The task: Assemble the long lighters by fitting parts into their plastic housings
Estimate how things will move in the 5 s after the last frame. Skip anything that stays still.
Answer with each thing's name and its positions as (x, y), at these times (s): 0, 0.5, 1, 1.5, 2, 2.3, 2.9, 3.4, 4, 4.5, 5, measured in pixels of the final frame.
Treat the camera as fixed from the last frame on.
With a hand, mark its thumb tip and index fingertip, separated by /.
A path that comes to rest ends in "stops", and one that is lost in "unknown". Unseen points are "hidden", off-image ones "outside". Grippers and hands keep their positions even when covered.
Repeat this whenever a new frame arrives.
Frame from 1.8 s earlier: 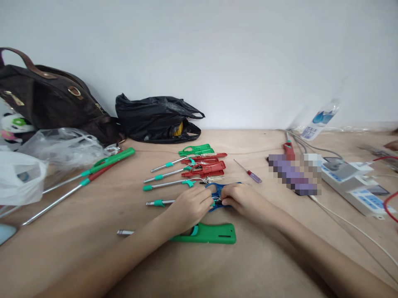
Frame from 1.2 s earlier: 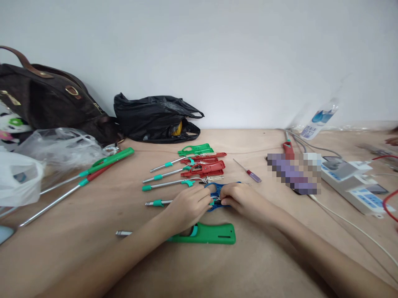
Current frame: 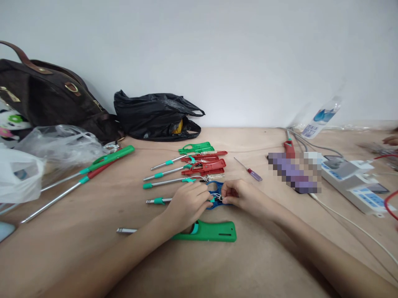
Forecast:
left hand: (213, 198)/(209, 203) (214, 201)/(208, 204) (208, 197)/(206, 201) (211, 197)/(210, 200) (210, 194)/(212, 198) stops

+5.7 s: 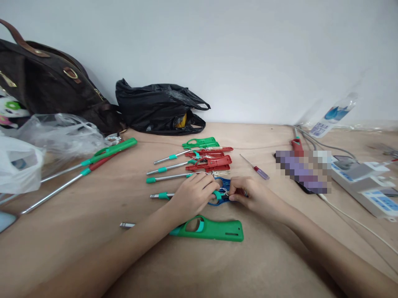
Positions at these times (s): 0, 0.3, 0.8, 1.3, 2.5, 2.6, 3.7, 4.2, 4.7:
left hand: (215, 192)/(216, 193) (215, 193)/(218, 192) (215, 192)/(218, 193) (214, 192)/(217, 189) (203, 192)/(215, 191) (203, 192)/(216, 190) (209, 193)/(215, 195) stops

